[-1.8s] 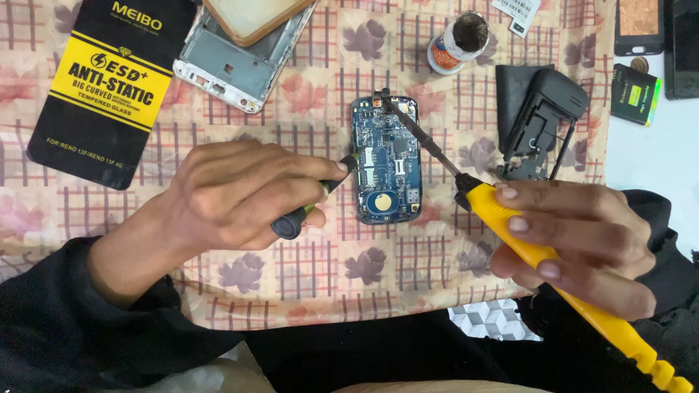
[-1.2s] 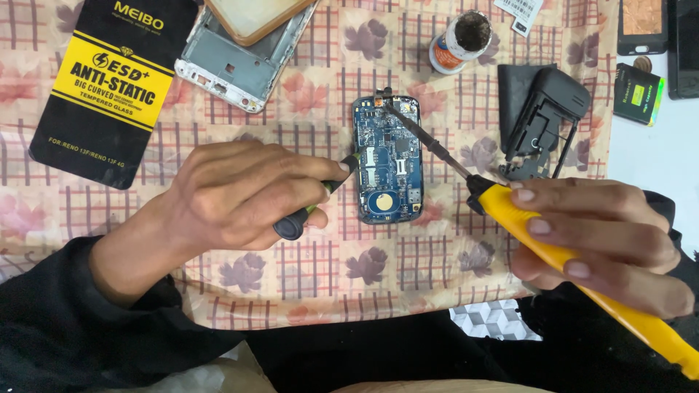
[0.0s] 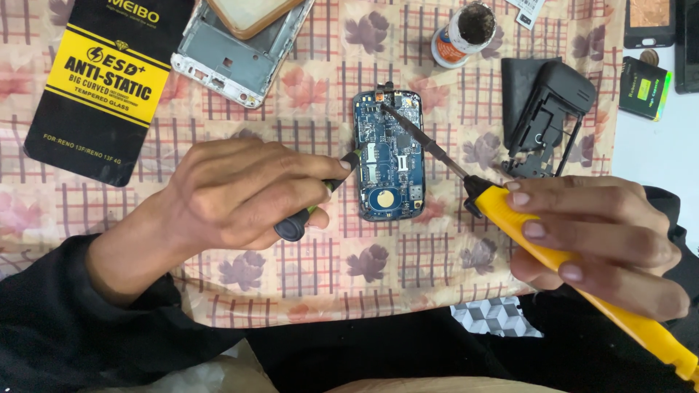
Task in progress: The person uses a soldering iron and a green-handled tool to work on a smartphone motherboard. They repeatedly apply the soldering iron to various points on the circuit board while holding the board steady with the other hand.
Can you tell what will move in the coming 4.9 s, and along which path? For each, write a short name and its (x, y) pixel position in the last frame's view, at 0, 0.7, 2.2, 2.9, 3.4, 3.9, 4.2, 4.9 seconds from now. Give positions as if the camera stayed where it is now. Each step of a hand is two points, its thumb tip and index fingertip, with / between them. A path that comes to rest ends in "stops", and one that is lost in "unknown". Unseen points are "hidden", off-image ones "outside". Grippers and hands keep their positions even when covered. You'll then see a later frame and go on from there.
yellow soldering iron: (524, 227) (522, 236) (515, 241) (515, 240) (522, 247) stops
right hand: (510, 261)/(576, 263) (507, 271)/(583, 276) (500, 269)/(575, 275) (498, 269)/(573, 274) (505, 275)/(581, 281) (506, 268)/(578, 275) (510, 269)/(580, 276) (500, 270)/(571, 275)

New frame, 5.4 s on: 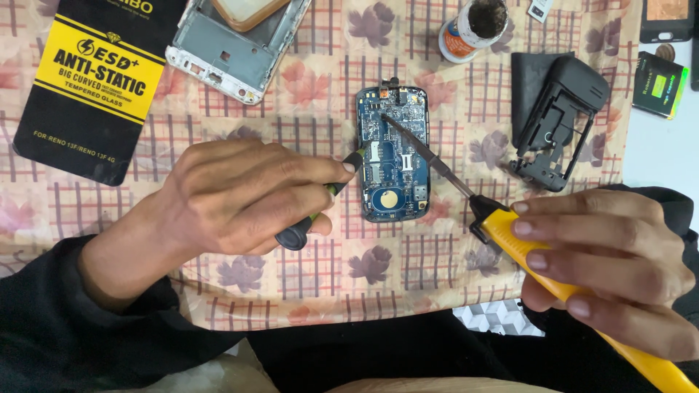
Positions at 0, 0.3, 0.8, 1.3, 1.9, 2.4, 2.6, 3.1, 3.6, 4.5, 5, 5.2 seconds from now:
yellow soldering iron: (530, 251) (522, 250) (541, 255) (536, 253) (530, 261) (525, 258) (600, 220) (638, 116) (625, 138) (578, 230) stops
left hand: (332, 214)/(318, 194) (332, 215)/(314, 197) (332, 213)/(315, 196) (332, 216)/(315, 196) (331, 215)/(309, 197) (327, 217)/(307, 199) (325, 213)/(304, 200) (326, 210)/(307, 198) (329, 216)/(311, 199) (329, 224)/(312, 195) (331, 219)/(317, 193) (329, 215)/(320, 190)
right hand: (505, 282)/(584, 289) (508, 277)/(588, 287) (521, 290)/(610, 288) (520, 291)/(595, 292) (518, 288)/(604, 300) (512, 274)/(590, 290) (609, 265)/(648, 243) (624, 152)/(690, 129) (609, 160)/(673, 157) (569, 259)/(658, 257) (575, 261)/(684, 255) (575, 261)/(654, 248)

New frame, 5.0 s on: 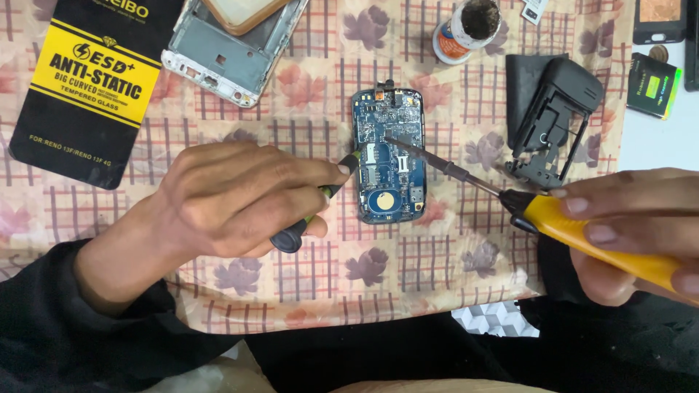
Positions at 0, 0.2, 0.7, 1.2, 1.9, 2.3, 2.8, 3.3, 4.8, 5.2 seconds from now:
yellow soldering iron: (577, 228) (572, 228) (578, 248) (589, 266) (594, 280) (596, 281) (582, 204) (577, 223) outside outside
left hand: (331, 218)/(316, 192) (328, 214)/(319, 189) (331, 217)/(320, 189) (332, 218)/(318, 190) (327, 219)/(314, 191) (328, 218)/(315, 190) (331, 224)/(314, 195) (327, 228)/(311, 193) (317, 218)/(299, 190) (319, 223)/(293, 194)
right hand: (571, 259)/(677, 253) (571, 259)/(648, 246) (607, 311)/(618, 258) (634, 349)/(632, 278) (647, 362)/(628, 287) (660, 370)/(645, 293) (620, 282)/(577, 220) (623, 267)/(595, 228) (649, 210)/(638, 182) (651, 190)/(639, 158)

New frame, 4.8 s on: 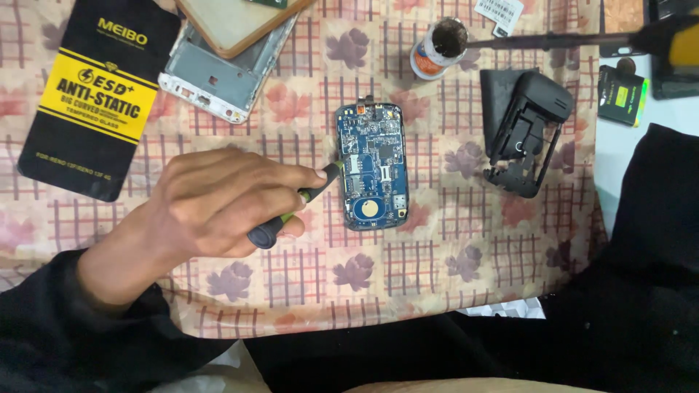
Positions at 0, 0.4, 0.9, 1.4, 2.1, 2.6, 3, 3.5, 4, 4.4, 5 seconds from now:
yellow soldering iron: (684, 44) (681, 76) (694, 1) (596, 8) (642, 56) (578, 94) (573, 105) (566, 101) (567, 113) (568, 117) (596, 125)
right hand: (621, 207)/(607, 181) (622, 188)/(606, 159) (621, 178)/(602, 147) (612, 168)/(590, 136) (615, 168)/(588, 136) (616, 173)/(586, 143) (610, 167)/(578, 136) (614, 169)/(579, 137) (610, 149)/(577, 117) (622, 147)/(587, 115) (646, 156)/(611, 127)

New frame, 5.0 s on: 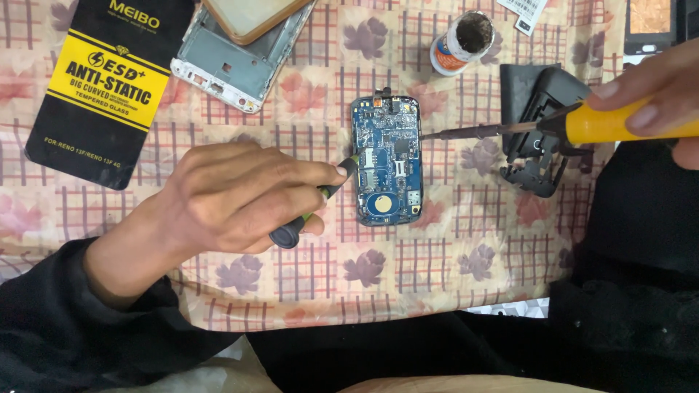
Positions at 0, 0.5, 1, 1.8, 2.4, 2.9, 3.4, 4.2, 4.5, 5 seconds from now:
yellow soldering iron: (614, 122) (600, 142) (595, 150) (587, 155) (579, 171) (582, 175) (590, 173) (591, 171) (588, 176) (587, 169)
right hand: (664, 155)/(631, 124) (597, 143)/(573, 125) (627, 168)/(608, 153) (627, 182)/(604, 154) (612, 197)/(614, 178) (635, 194)/(586, 175) (640, 212)/(608, 195) (638, 208)/(605, 183) (607, 208)/(580, 169) (639, 220)/(657, 209)

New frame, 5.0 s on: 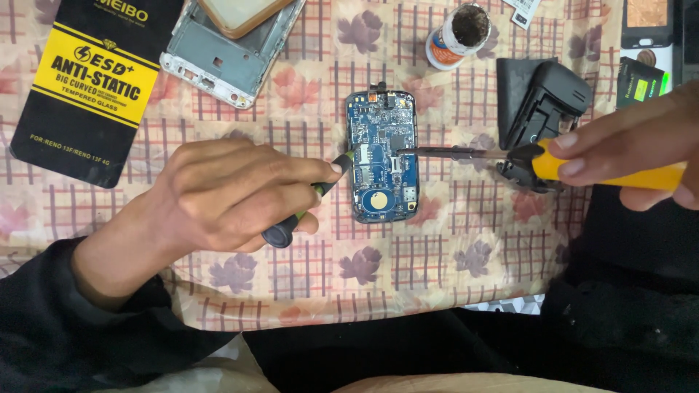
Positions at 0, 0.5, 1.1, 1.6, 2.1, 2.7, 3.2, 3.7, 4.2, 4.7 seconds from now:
yellow soldering iron: (583, 165) (605, 145) (592, 142) (581, 149) (609, 142) (592, 208) (583, 210) (577, 220) (578, 221) (573, 205)
green and black screwdriver: (312, 194) (314, 194) (315, 196) (311, 197) (311, 195) (308, 197) (309, 198) (310, 197) (310, 201) (335, 235)
left hand: (324, 221)/(306, 191) (323, 221)/(304, 193) (321, 219)/(305, 195) (319, 222)/(304, 196) (317, 215)/(298, 196) (317, 221)/(300, 192) (318, 222)/(300, 195) (317, 221)/(299, 197) (318, 216)/(304, 198) (325, 262)/(314, 261)
right hand: (634, 216)/(653, 205) (653, 184)/(610, 153) (638, 165)/(585, 146) (618, 184)/(640, 172) (640, 194)/(593, 158) (656, 248)/(606, 217) (644, 260)/(631, 229) (627, 273)/(647, 259) (638, 272)/(601, 243) (628, 254)/(589, 224)

